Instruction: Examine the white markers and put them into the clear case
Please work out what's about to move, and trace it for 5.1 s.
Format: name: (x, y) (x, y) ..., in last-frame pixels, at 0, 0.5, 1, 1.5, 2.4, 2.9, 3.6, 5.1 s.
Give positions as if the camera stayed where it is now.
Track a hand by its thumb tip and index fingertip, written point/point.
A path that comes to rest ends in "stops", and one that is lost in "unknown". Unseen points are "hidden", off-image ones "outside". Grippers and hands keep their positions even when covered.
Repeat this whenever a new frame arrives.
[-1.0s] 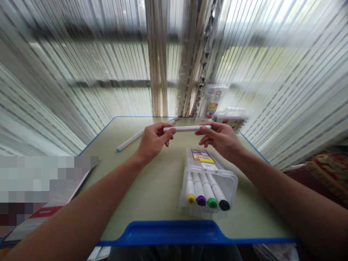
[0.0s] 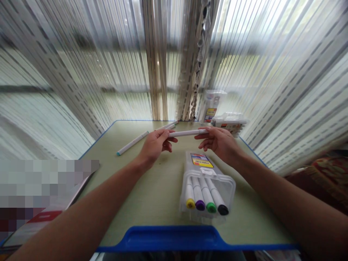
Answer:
left hand: (172, 131)/(176, 133) (170, 136)/(176, 138) (180, 138)/(178, 140) (179, 135)/(176, 133) (166, 130)/(173, 131) (173, 130)/(174, 132) (179, 134)/(175, 135) (178, 134)/(175, 136)
right hand: (205, 129)/(199, 132) (204, 133)/(200, 135) (197, 134)/(198, 136) (199, 133)/(199, 133) (206, 130)/(199, 130) (201, 130)/(200, 132) stops

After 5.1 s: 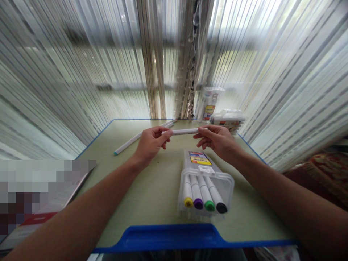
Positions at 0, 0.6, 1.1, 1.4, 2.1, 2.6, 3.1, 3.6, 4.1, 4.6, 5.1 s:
left hand: (175, 132)/(172, 134) (172, 131)/(172, 132) (165, 129)/(171, 130) (166, 127)/(171, 129) (176, 132)/(172, 135) (168, 129)/(171, 130) (165, 128)/(170, 130) (177, 133)/(171, 137) (175, 132)/(172, 135) (166, 131)/(170, 130) (163, 126)/(168, 128)

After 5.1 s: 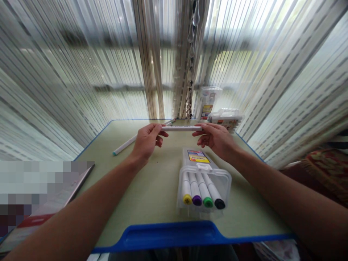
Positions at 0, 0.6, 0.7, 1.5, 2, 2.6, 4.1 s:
white marker with dark teal cap: (182, 128) (181, 128) (182, 129) (187, 131) (191, 134) (191, 132) (187, 128)
left hand: (162, 125)/(168, 127) (163, 126)/(166, 127) (165, 127)/(166, 128) (185, 137)/(179, 131) (190, 145)/(186, 136) (189, 137)/(190, 129) (174, 131)/(175, 128)
right hand: (201, 126)/(196, 127) (197, 127)/(196, 128) (197, 128)/(196, 128) (197, 129)/(197, 129) (197, 132)/(195, 129) (197, 131)/(195, 131) (199, 126)/(202, 126)

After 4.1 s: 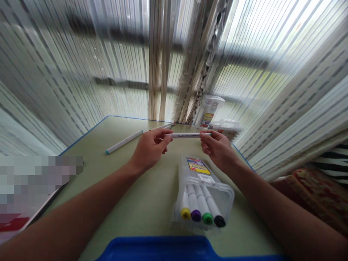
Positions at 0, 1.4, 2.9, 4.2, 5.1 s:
white marker with dark teal cap: (187, 135) (185, 140) (189, 136) (186, 141) (202, 125)
left hand: (174, 137)/(174, 134) (175, 147)/(178, 145) (177, 143)/(177, 140) (175, 144)/(180, 141) (169, 136)/(173, 134)
right hand: (200, 135)/(202, 135) (199, 143)/(202, 138) (207, 134)/(204, 138) (195, 145)/(196, 140) (235, 119)/(224, 125)

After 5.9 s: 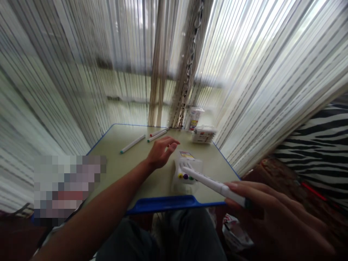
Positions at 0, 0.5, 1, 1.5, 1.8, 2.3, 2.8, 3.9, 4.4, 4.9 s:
white marker with dark teal cap: (213, 186) (188, 173) (184, 169) stops
white marker with green cap: (158, 136) (158, 136) (158, 136) (158, 136) (158, 136) (158, 136) (158, 136) (162, 134) (172, 136) (176, 139)
left hand: (177, 144)/(181, 147) (177, 144)/(180, 147) (177, 144)/(179, 146) (177, 144)/(179, 147) (177, 144)/(179, 147) (173, 142)/(174, 146) (168, 148)/(169, 150) (156, 137)/(157, 137) (165, 138)/(168, 137) (172, 140)/(170, 144)
right hand: (232, 200)/(229, 189) (193, 181)/(187, 176) (182, 175)/(182, 171) (185, 175)/(183, 167) (202, 174)/(196, 168) (189, 124)/(186, 130) (180, 139)/(182, 146) (182, 138)/(182, 144) (183, 131)/(183, 135) (188, 133)/(187, 136)

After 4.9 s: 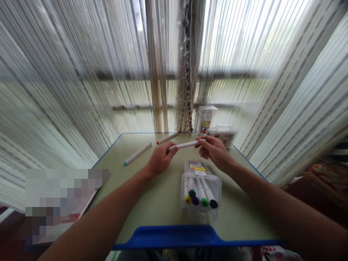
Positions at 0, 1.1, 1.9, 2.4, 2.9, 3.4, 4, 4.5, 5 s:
left hand: (178, 147)/(178, 151) (180, 148)/(181, 148) (175, 143)/(176, 142) (178, 146)/(178, 143) (180, 147)/(179, 144) (180, 148)/(178, 145) (181, 149)/(180, 145) stops
right hand: (197, 138)/(197, 140) (199, 143)/(198, 142) (198, 146)/(196, 144) (198, 145)/(198, 143) (198, 145)/(198, 143) (198, 145)/(198, 144) (197, 146)/(198, 144) stops

